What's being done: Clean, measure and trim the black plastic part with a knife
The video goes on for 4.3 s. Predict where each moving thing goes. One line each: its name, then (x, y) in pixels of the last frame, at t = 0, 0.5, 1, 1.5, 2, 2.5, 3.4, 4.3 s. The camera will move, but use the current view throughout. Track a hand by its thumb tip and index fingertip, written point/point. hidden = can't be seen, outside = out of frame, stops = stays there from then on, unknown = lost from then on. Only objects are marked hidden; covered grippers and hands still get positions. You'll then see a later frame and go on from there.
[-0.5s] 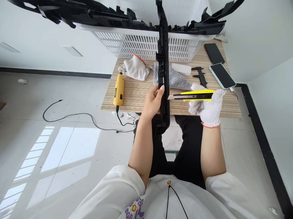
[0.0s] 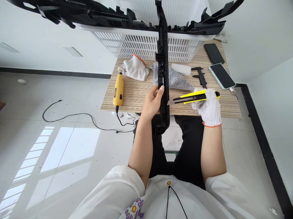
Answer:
yellow utility knife: (193, 98) (192, 93) (193, 93) (191, 92) (191, 92) (190, 93) (191, 98) (189, 94)

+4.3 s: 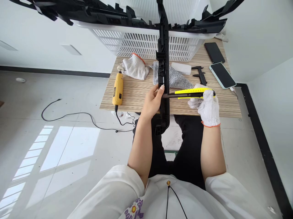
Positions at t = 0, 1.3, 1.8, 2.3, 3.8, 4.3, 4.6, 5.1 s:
long black plastic part: (163, 66) (164, 66) (164, 66) (163, 66) (156, 67) stops
yellow utility knife: (189, 94) (191, 90) (190, 91) (191, 91) (184, 102) (183, 102) (183, 100) (184, 99)
right hand: (209, 86)/(195, 90) (209, 87)/(197, 89) (209, 86)/(196, 88) (207, 88)/(197, 88) (185, 106)/(185, 101) stops

